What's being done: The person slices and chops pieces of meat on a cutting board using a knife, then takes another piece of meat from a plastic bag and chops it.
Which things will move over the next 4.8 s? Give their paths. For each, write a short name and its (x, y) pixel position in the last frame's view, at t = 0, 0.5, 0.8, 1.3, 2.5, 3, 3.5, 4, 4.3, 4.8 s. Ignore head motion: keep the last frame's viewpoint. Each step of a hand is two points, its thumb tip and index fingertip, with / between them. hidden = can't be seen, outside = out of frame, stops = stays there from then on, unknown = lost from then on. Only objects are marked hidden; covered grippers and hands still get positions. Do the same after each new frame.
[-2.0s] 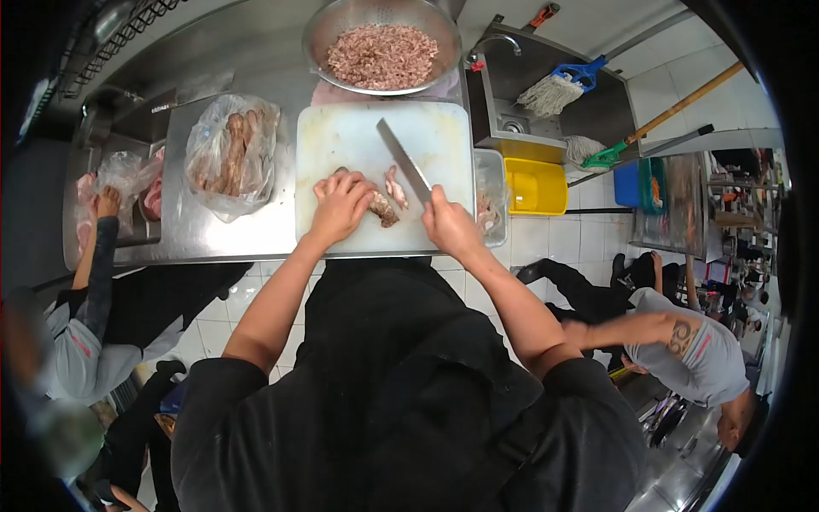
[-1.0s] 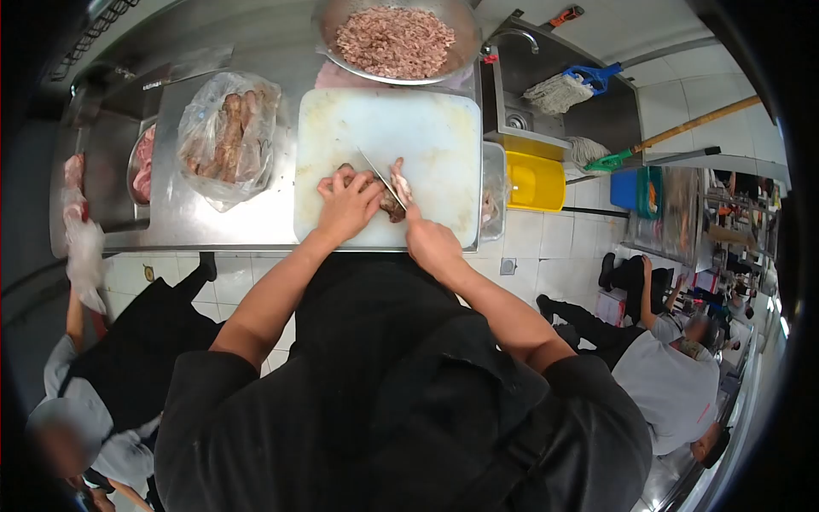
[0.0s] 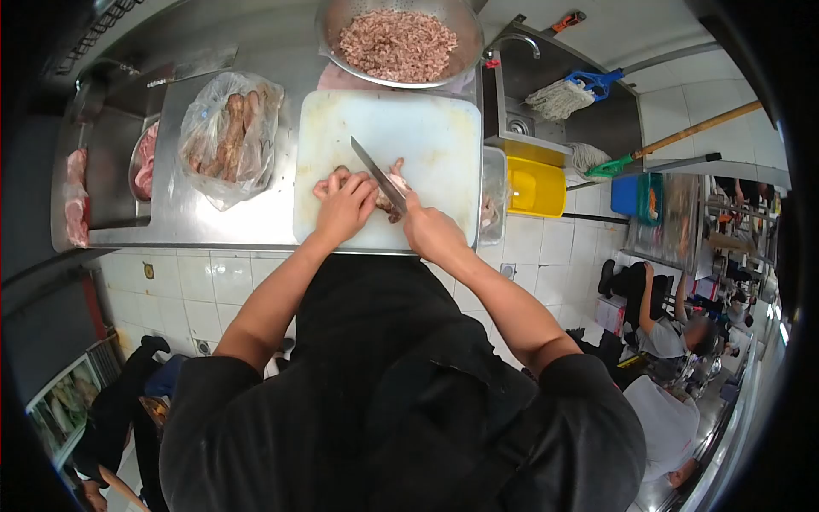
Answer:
large kitchen knife: (384, 182) (383, 182) (393, 204) (386, 197) (360, 174) (357, 178) (354, 172) (354, 166) (356, 186) (359, 176)
piece of streaky cured meat: (374, 193) (376, 197) (377, 196) (380, 193) (373, 184) stops
left hand: (372, 193)/(373, 181) (372, 195)/(373, 184) (372, 195)/(373, 185) (370, 194)/(371, 186) (358, 191)/(361, 184) (351, 188)/(354, 180) (350, 187)/(352, 181) (339, 187)/(341, 180) (340, 187)/(343, 180) (346, 189)/(348, 185)
right hand: (414, 218)/(415, 202) (402, 217)/(410, 197) (425, 246)/(427, 229) (415, 240)/(419, 229) (390, 205)/(390, 191) (391, 210)/(392, 196) (385, 198)/(384, 182) (382, 188)/(375, 165) (398, 214)/(392, 202) (398, 204)/(393, 189)

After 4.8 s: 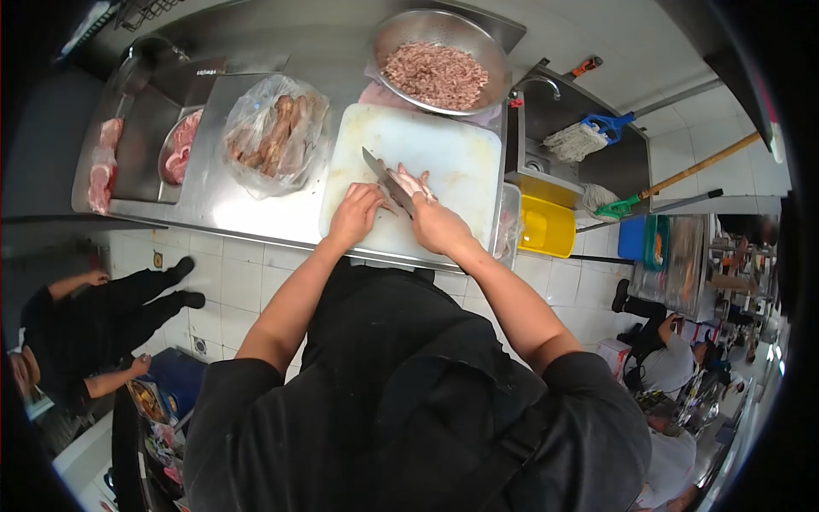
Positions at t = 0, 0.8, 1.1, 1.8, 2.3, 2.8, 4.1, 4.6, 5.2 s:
large kitchen knife: (393, 187) (381, 187) (375, 180) (370, 174) (450, 177) (456, 186) (470, 230) stops
piece of streaky cured meat: (399, 192) (399, 188) (398, 188) (404, 190) (406, 196) (417, 202) (428, 216) (414, 201) (415, 203)
left hand: (378, 198)/(381, 194) (370, 194)/(376, 191) (367, 195)/(374, 191) (367, 192)/(371, 189) (374, 185)/(374, 178) (404, 221)/(401, 179) (430, 216)/(438, 182) (447, 244)/(454, 230) (393, 189)/(393, 177)
right hand: (426, 216)/(421, 203) (404, 212)/(402, 199) (395, 200)/(386, 169) (382, 206)/(384, 184) (458, 208)/(467, 204) (466, 217)/(473, 213) (478, 260)/(485, 259) (483, 258)/(490, 257) (484, 254)/(489, 250)

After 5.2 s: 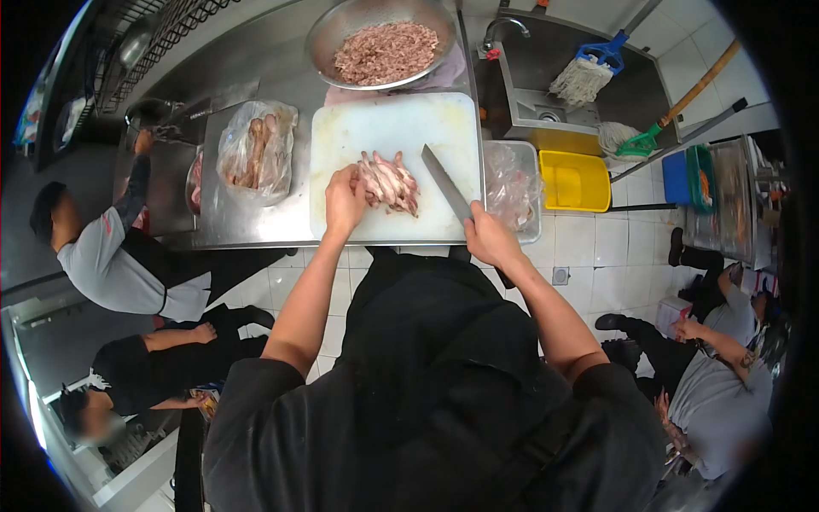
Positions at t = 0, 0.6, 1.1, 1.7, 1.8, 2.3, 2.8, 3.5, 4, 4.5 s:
large kitchen knife: (450, 192) (399, 166) (401, 169) (396, 158) (399, 156) (421, 163) (391, 161) (399, 172) (382, 160) (384, 166)
left hand: (360, 175)/(358, 163) (386, 172)/(390, 162) (388, 177)/(394, 167) (392, 175)/(396, 167) (389, 176)/(394, 168) (386, 179)/(391, 169) (388, 177)/(391, 168) (381, 171)/(381, 167) stops
right hand: (466, 221)/(473, 214) (429, 201)/(431, 192) (426, 207)/(432, 198) (417, 191)/(424, 183) (420, 187)/(426, 178) (443, 200)/(448, 190) (416, 194)/(418, 186) (424, 203)/(426, 192) (409, 194)/(409, 185) (409, 197)/(411, 188)

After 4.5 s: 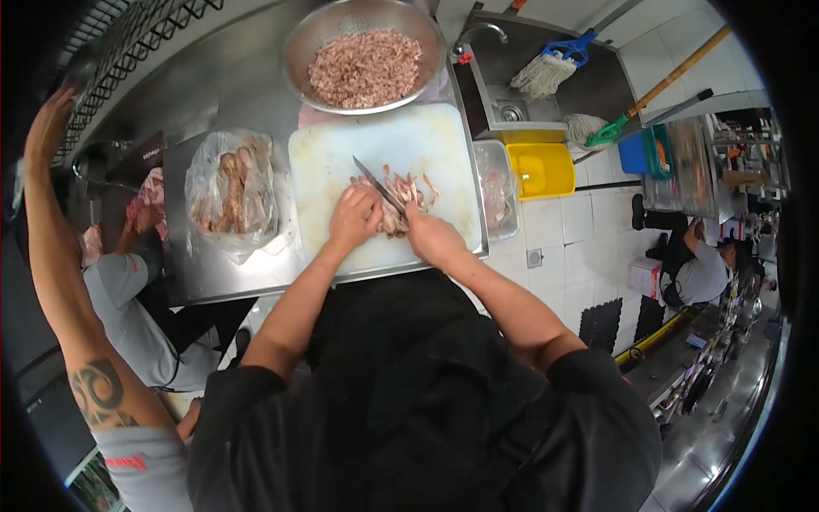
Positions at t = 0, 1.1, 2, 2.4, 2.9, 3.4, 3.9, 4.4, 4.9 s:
large kitchen knife: (385, 193) (401, 198) (389, 165) (378, 205) (372, 202) (395, 186) (386, 189) (390, 204) (377, 209)
piece of streaky cured meat: (392, 209) (387, 209) (374, 214) (390, 207) (391, 204) (385, 210) (390, 205) stops
left hand: (378, 201)/(379, 196) (361, 186)/(361, 181) (366, 178)/(371, 173) (368, 206)/(370, 201) (366, 207)/(367, 199) (357, 204)/(354, 191) (371, 222)/(369, 207) (374, 226)/(369, 212) (365, 215)/(367, 204)
right hand: (416, 224)/(415, 214) (425, 228)/(428, 216) (413, 197)/(413, 183) (419, 240)/(415, 230) (409, 237)/(408, 229) (414, 220)/(415, 198) (401, 223)/(406, 208) (412, 231)/(411, 222) (412, 250)/(414, 239)

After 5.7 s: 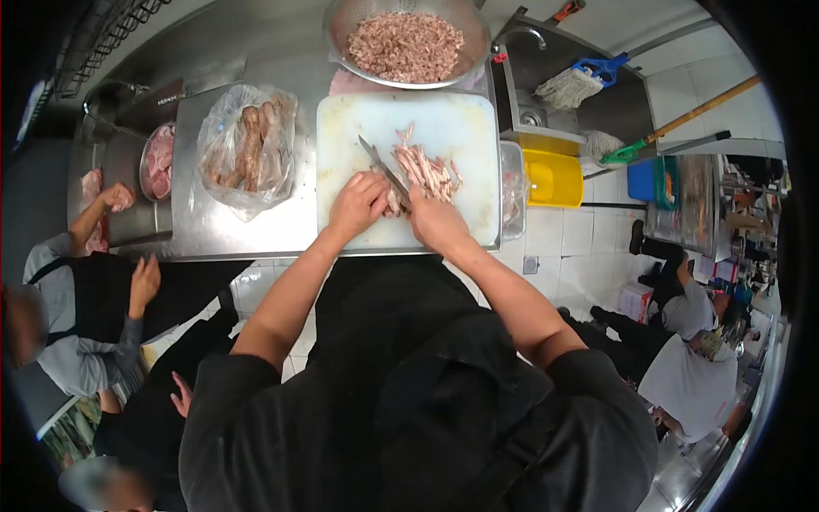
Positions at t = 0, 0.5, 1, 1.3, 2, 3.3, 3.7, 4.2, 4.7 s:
large kitchen knife: (388, 174) (393, 176) (384, 175) (385, 184) (374, 174) (385, 188) (368, 167) (369, 176) (365, 177)
left hand: (384, 188)/(386, 180) (378, 190)/(381, 181) (378, 191)/(380, 182) (376, 192)/(378, 183) (366, 192)/(369, 183) (363, 197)/(371, 183) (361, 189)/(368, 183) (361, 190)/(368, 185) (358, 196)/(366, 192)
right hand: (420, 205)/(419, 197) (424, 206)/(423, 197) (415, 204)/(414, 198) (422, 221)/(420, 210) (400, 201)/(403, 192) (408, 219)/(409, 198) (389, 199)/(394, 190) (399, 217)/(398, 205) (395, 213)/(395, 202)

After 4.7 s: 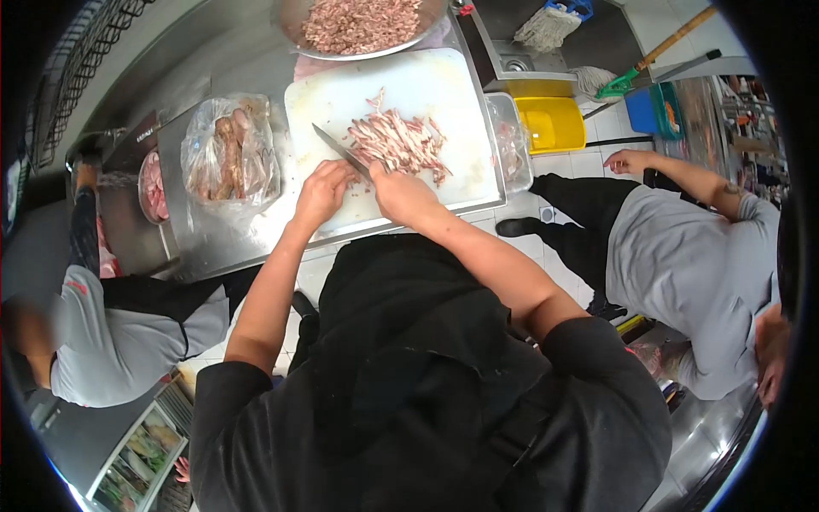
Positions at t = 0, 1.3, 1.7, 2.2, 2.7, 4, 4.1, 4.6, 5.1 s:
large kitchen knife: (347, 156) (329, 154) (388, 112) (374, 138) (394, 138) (400, 171) (400, 175) (467, 124) (454, 133)
piece of streaky cured meat: (394, 145) (390, 147) (386, 148) (387, 161) (394, 164) (400, 155) (398, 157) (401, 160) (382, 157)
left hand: (346, 177)/(353, 171) (331, 181)/(339, 174) (351, 172)/(351, 162) (372, 181)/(362, 168) (384, 180)/(374, 173) (393, 152)/(408, 127) (390, 151)/(407, 125) (387, 193)/(403, 139) (434, 161)/(441, 149)
right hand: (386, 186)/(384, 175) (359, 186)/(356, 170) (430, 144)/(428, 136) (427, 147)/(421, 140) (447, 141)/(438, 135) (446, 156)/(439, 155) (454, 161)/(442, 158) (486, 160)/(491, 164) (477, 174)/(477, 165)

